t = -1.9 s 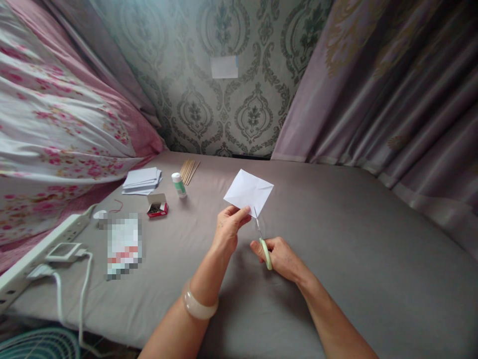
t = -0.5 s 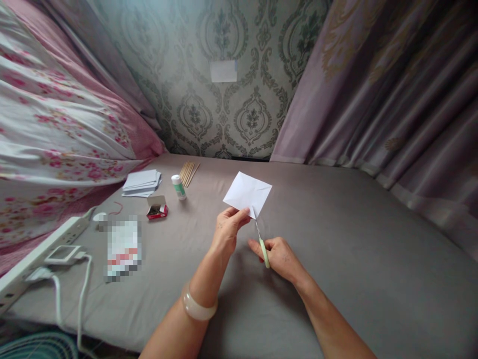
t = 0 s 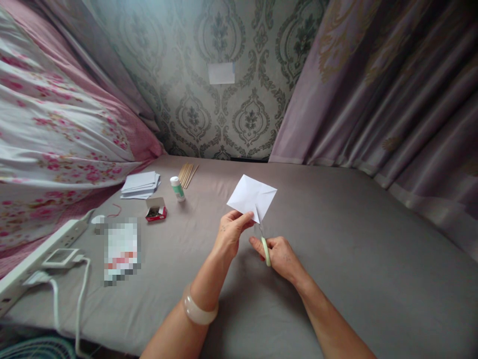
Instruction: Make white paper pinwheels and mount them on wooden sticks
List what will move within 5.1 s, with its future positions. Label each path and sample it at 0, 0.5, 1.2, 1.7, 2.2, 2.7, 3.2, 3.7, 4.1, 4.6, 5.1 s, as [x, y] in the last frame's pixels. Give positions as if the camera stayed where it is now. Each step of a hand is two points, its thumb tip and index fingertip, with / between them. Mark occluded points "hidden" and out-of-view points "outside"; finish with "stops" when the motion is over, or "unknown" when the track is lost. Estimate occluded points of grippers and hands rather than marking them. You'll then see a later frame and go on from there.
white paper square: [252, 197] [250, 199] [235, 200] [235, 200] [253, 220] [260, 220] [264, 220] [266, 224] stops
green-handled scissors: [264, 243] [264, 242] [309, 235] [355, 264] [368, 273] stops
green and white glue bottle: [177, 188] [177, 188] [177, 188] [177, 188] [177, 188] [177, 188] [177, 188] [177, 188] [176, 188] [213, 188] [267, 213]
left hand: [257, 213]/[253, 212] [255, 211]/[250, 210] [238, 205]/[232, 207] [238, 205]/[234, 207] [248, 222]/[241, 206] [262, 242]/[262, 234] [259, 235]/[265, 232] [191, 199]/[178, 193] [190, 194]/[177, 188] [219, 196]/[215, 193] [272, 223]/[266, 217]
right hand: [249, 239]/[266, 259] [249, 241]/[264, 261] [295, 233]/[312, 250] [343, 264]/[368, 281] [352, 276]/[380, 290] [302, 238]/[294, 234] [269, 234]/[264, 224] [269, 233]/[266, 226] [269, 230]/[267, 221] [271, 225]/[266, 221] [275, 223]/[268, 221]

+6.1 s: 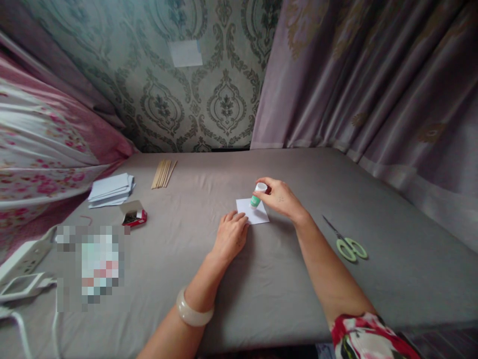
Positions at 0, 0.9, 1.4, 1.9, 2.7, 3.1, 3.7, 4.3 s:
green and white glue bottle: [258, 195] [253, 202] [253, 201] [254, 201] [254, 199] [253, 204] stops
right hand: [255, 193]/[254, 185] [251, 198]/[244, 188] [252, 198]/[247, 189] [252, 198]/[249, 194] [251, 194]/[255, 194] [254, 201]/[244, 193] [246, 201]/[242, 193] [251, 202]/[243, 196]

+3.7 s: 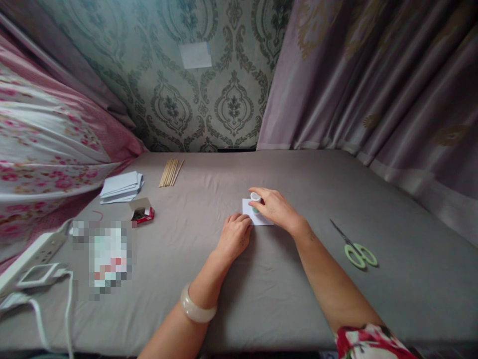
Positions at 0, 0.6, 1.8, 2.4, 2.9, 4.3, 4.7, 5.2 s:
green and white glue bottle: [255, 202] [258, 205] [260, 204] [260, 204] [260, 203] [259, 204] [265, 193] [274, 180]
left hand: [251, 226]/[254, 229] [250, 227]/[254, 228] [251, 227]/[254, 227] [252, 228]/[256, 224] [254, 230]/[259, 224] [253, 231]/[259, 224] [252, 231]/[257, 223] [255, 216]/[253, 208]
right hand: [252, 202]/[247, 193] [256, 203]/[248, 196] [256, 204]/[252, 196] [256, 203]/[253, 196] [260, 206]/[253, 200] [257, 205]/[253, 199] [264, 190]/[265, 186] [283, 185]/[284, 184]

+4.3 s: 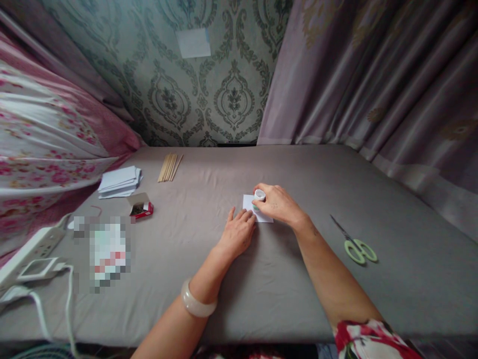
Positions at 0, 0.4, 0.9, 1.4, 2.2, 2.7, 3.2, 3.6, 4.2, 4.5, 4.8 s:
green and white glue bottle: [258, 199] [264, 188] [274, 175] [252, 204] [163, 189] stops
left hand: [253, 226]/[258, 219] [252, 226]/[257, 219] [255, 211]/[252, 203] [257, 211]/[253, 202] [172, 193]/[169, 190] [172, 198]/[168, 192] [183, 209]/[179, 206] [235, 213]/[237, 215] [239, 216]/[241, 216] [242, 217]/[247, 214] [242, 218]/[247, 215]
right hand: [256, 200]/[253, 195] [264, 185]/[265, 182] [283, 181]/[284, 179] [255, 207]/[249, 209] [260, 210]/[257, 210] [273, 203]/[272, 201] [284, 198]/[285, 198] [273, 210]/[271, 208] [274, 218]/[270, 211] [261, 220]/[260, 214] [256, 222]/[256, 218]

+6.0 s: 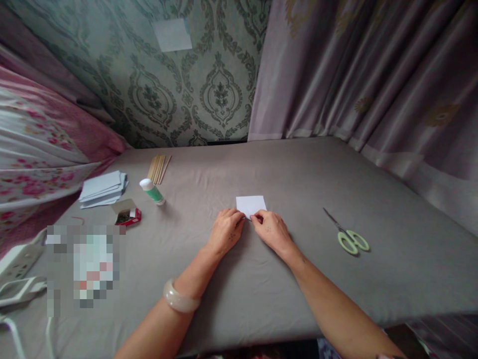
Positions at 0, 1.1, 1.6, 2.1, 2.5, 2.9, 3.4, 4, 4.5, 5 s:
right hand: [253, 216]/[252, 220] [254, 216]/[254, 221] [254, 215]/[254, 220] [260, 214]/[253, 210] [275, 209]/[272, 210] [272, 218]/[272, 223] [271, 216]/[269, 219] [264, 211]/[266, 210] [262, 210]/[260, 212] [255, 207]/[254, 211]

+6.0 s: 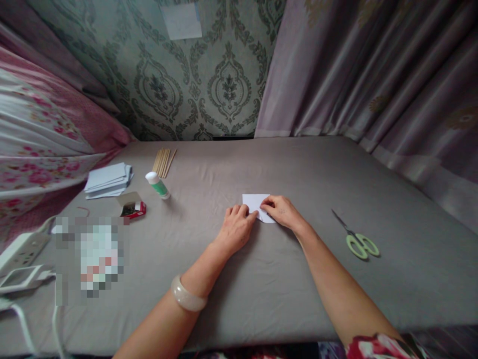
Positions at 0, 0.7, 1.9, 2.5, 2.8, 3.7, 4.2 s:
left hand: [251, 221]/[258, 213] [252, 221]/[258, 213] [258, 220]/[258, 212] [259, 217]/[256, 212] [259, 217]/[256, 213] [239, 211]/[240, 208] [238, 211]/[240, 209]

